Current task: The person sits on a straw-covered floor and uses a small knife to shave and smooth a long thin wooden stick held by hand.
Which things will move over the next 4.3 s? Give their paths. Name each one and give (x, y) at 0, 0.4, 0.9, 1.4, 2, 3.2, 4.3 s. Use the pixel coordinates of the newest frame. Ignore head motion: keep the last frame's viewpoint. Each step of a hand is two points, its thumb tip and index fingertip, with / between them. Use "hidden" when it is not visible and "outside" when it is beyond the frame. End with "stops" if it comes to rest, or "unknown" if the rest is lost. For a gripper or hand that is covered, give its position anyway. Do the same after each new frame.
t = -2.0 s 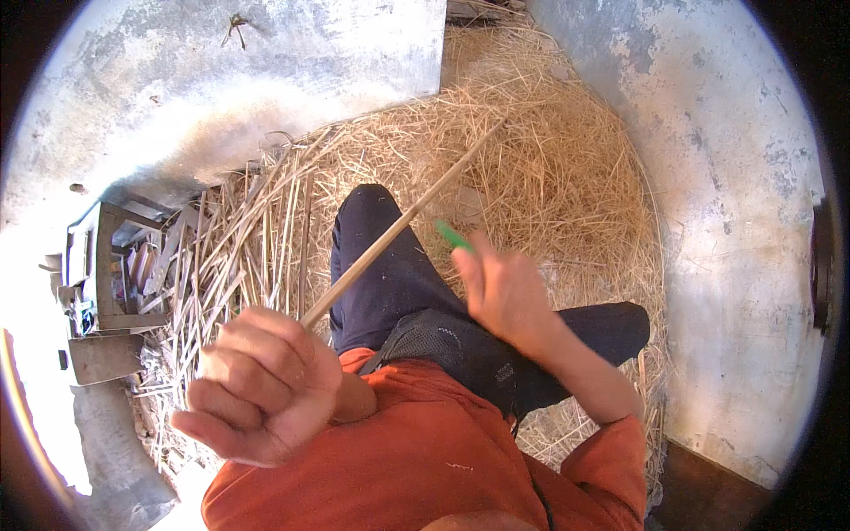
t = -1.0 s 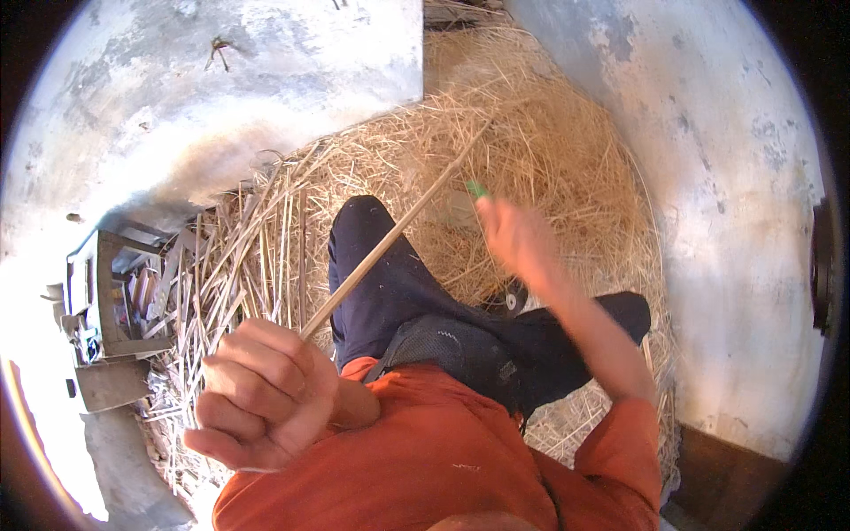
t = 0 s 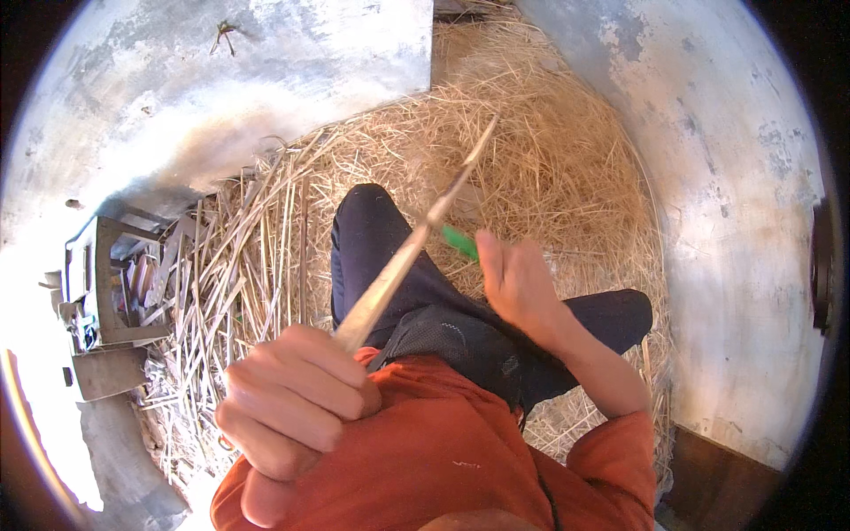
long thin wooden stick: (420, 235) (415, 224) (432, 229) (429, 223) (420, 211) (424, 211) (418, 221)
small green-handled knife: (454, 239) (464, 212) (461, 219) (535, 186) (479, 176) (439, 192) (423, 240)
left hand: (249, 517)/(295, 438) (224, 497)/(279, 433) (239, 512)/(294, 441) (215, 501)/(290, 444) (171, 432)/(259, 422) (173, 422)/(266, 429) (169, 432)/(266, 421)
right hand: (482, 243)/(476, 247) (475, 223)/(486, 242) (477, 227)/(486, 245) (539, 194)/(549, 229) (484, 200)/(492, 218) (465, 197)/(482, 209) (449, 249)/(457, 258)

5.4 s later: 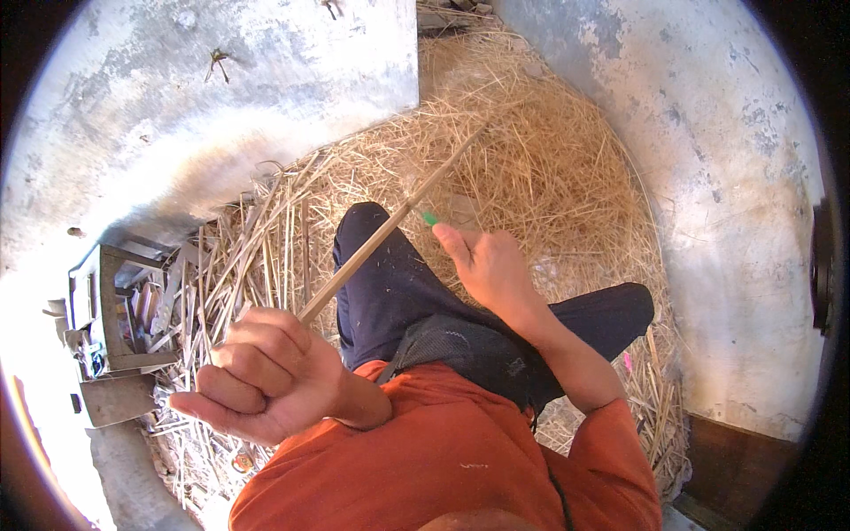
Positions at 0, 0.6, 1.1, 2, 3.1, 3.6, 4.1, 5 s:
long thin wooden stick: (394, 220) (406, 222) (410, 223) (396, 248) (396, 242) (395, 226) (379, 230) (397, 231)
small green-handled knife: (429, 219) (458, 194) (443, 204) (423, 259) (448, 210) (482, 200) (437, 212) (439, 218)
left hand: (174, 409)/(261, 408) (179, 421)/(266, 413) (183, 422)/(269, 414) (226, 477)/(299, 429) (199, 455)/(279, 422) (176, 433)/(259, 412) (175, 402)/(253, 409) (183, 426)/(272, 417)
right hand: (442, 232)/(460, 251) (466, 200)/(481, 224) (460, 204)/(479, 236) (439, 266)/(458, 281) (454, 231)/(473, 245) (488, 209)/(501, 239) (444, 234)/(462, 254) (449, 227)/(463, 234)

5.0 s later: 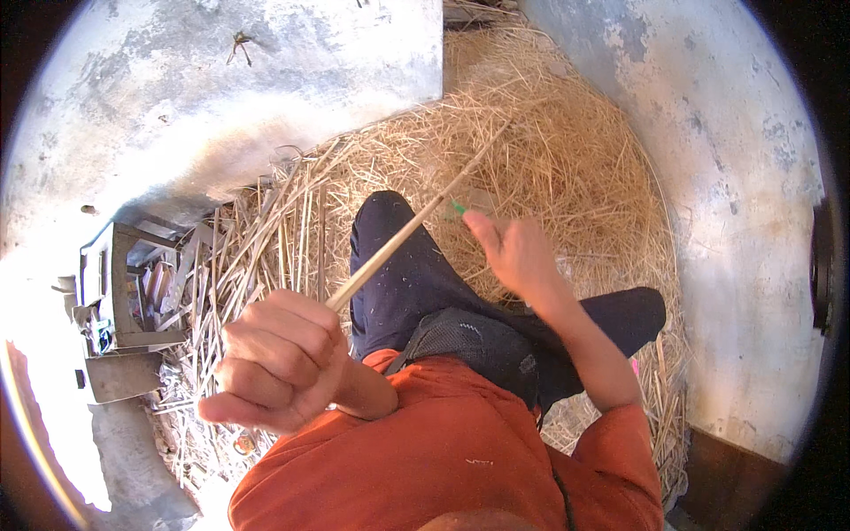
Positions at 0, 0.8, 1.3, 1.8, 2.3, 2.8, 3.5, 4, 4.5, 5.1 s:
long thin wooden stick: (421, 215) (405, 195) (409, 201) (420, 207) (420, 199) (415, 206) (419, 217) (411, 208) (427, 216) (434, 227)
small green-handled knife: (460, 208) (465, 171) (487, 177) (443, 180) (491, 181) (446, 220) (413, 282) (447, 219) (413, 283) (434, 263)
left hand: (185, 405)/(279, 400) (161, 354)/(234, 360) (165, 379)/(248, 373) (177, 398)/(260, 376) (167, 389)/(251, 375) (175, 378)/(257, 382) (199, 423)/(282, 395) (178, 382)/(263, 383) (191, 422)/(288, 397) (215, 450)/(304, 408)
right hand: (470, 218)/(483, 226) (470, 192)/(502, 222) (494, 189)/(515, 222) (467, 191)/(494, 216) (501, 193)/(508, 220) (451, 245)/(464, 259) (437, 289)/(453, 301) (449, 251)/(465, 271) (442, 287)/(462, 301) (454, 284)/(472, 303)

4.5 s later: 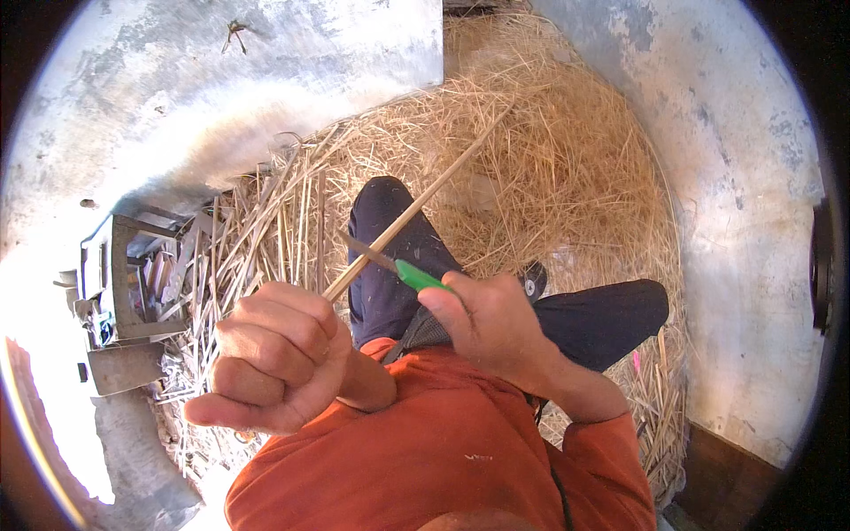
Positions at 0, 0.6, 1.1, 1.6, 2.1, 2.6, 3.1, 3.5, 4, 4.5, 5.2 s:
long thin wooden stick: (417, 204) (422, 216) (407, 214) (410, 207) (430, 200) (420, 199) (439, 172) (436, 170) (441, 175) (440, 181) (443, 214)
small green-handled knife: (408, 272) (430, 251) (392, 272) (439, 210) (448, 204) (411, 218) (491, 168) (433, 177) (475, 158) (533, 172) (416, 256)
left hand: (180, 416)/(274, 390) (201, 444)/(289, 402) (179, 405)/(269, 384) (183, 422)/(272, 387) (181, 418)/(270, 386) (170, 368)/(247, 372) (155, 352)/(230, 358) (154, 343)/(225, 353) (160, 375)/(240, 369) (168, 400)/(253, 378) (202, 442)/(292, 403)
right hand: (437, 276)/(458, 291) (450, 274)/(468, 292) (411, 288)/(451, 301) (453, 236)/(475, 259) (468, 210)/(480, 230) (443, 232)/(450, 247) (497, 177)/(510, 213) (459, 188)/(464, 215) (491, 171)/(491, 204) (535, 180)/(542, 216) (453, 264)/(471, 284)

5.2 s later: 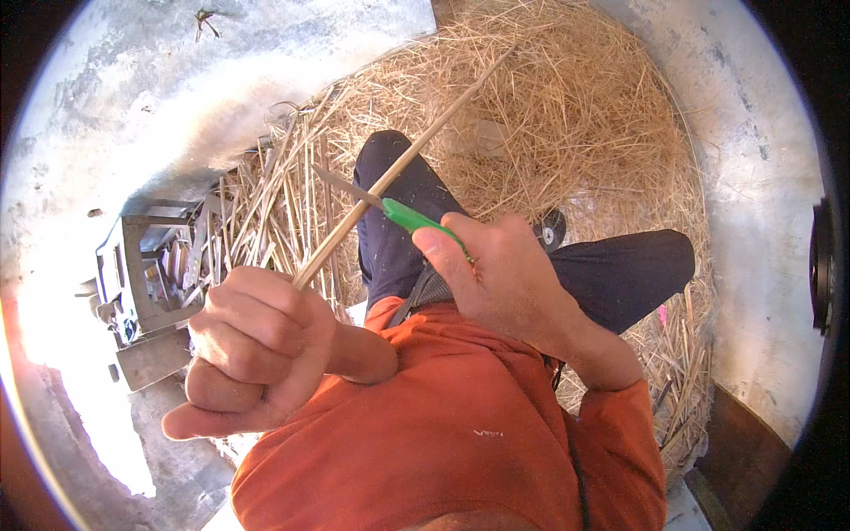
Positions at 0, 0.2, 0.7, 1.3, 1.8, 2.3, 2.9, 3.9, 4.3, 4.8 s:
long thin wooden stick: (404, 161) (395, 171) (378, 162) (387, 153) (371, 147) (371, 144) (373, 146) (391, 148) (393, 144) (386, 141)
small green-handled knife: (396, 211) (432, 180) (428, 180) (469, 129) (417, 153) (414, 161) (428, 142) (457, 120) (470, 112) (448, 116)
left hand: (170, 429)/(252, 386) (178, 441)/(260, 391) (165, 422)/(239, 373) (168, 421)/(245, 375) (150, 363)/(215, 350) (151, 359)/(215, 348) (151, 368)/(218, 355) (167, 422)/(236, 378) (165, 405)/(233, 367) (158, 389)/(226, 361)
right hand: (435, 217)/(465, 238) (446, 216)/(464, 234) (451, 191)/(470, 205) (483, 141)/(500, 172) (433, 176)/(445, 188) (435, 178)/(455, 192) (454, 145)/(476, 169) (474, 133)/(495, 157) (478, 131)/(499, 154) (463, 133)/(488, 155)

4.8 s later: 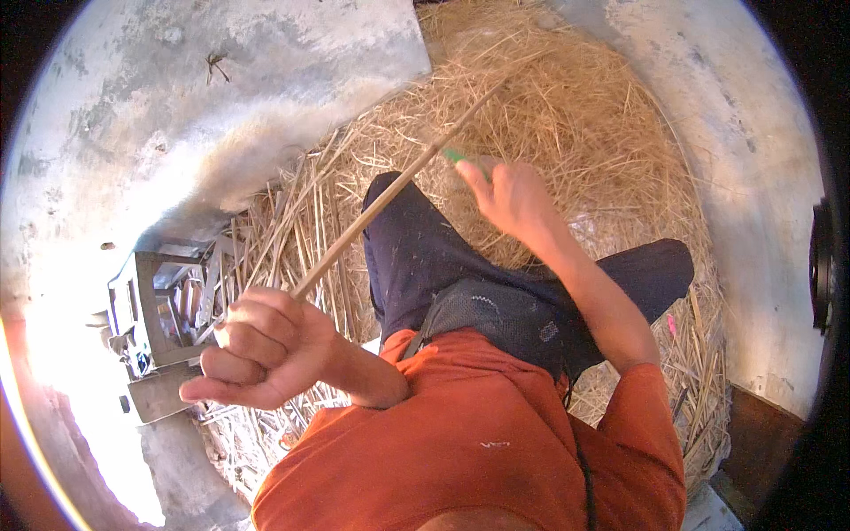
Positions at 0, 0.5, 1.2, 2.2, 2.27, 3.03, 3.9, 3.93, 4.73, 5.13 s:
long thin wooden stick: (400, 182) (399, 175) (417, 157) (387, 207) (392, 209) (400, 177) (425, 173) (425, 171) (425, 178) (420, 178)
small green-handled knife: (452, 155) (460, 142) (528, 147) (405, 250) (398, 266) (415, 220) (452, 168) (432, 186) (479, 147) (498, 137)
left hand: (188, 402)/(257, 377) (179, 373)/(248, 359) (181, 367)/(246, 356) (203, 417)/(285, 377) (200, 414)/(283, 377) (181, 388)/(274, 367) (188, 384)/(262, 375) (188, 384)/(261, 376) (191, 407)/(265, 380) (187, 390)/(260, 370)
right hand: (466, 171)/(490, 189) (478, 144)/(508, 172) (536, 153)/(547, 173) (423, 279)/(448, 287) (424, 277)/(448, 282) (422, 253)/(443, 253) (456, 194)/(476, 208) (451, 201)/(475, 216) (488, 159)/(508, 195) (502, 143)/(525, 176)

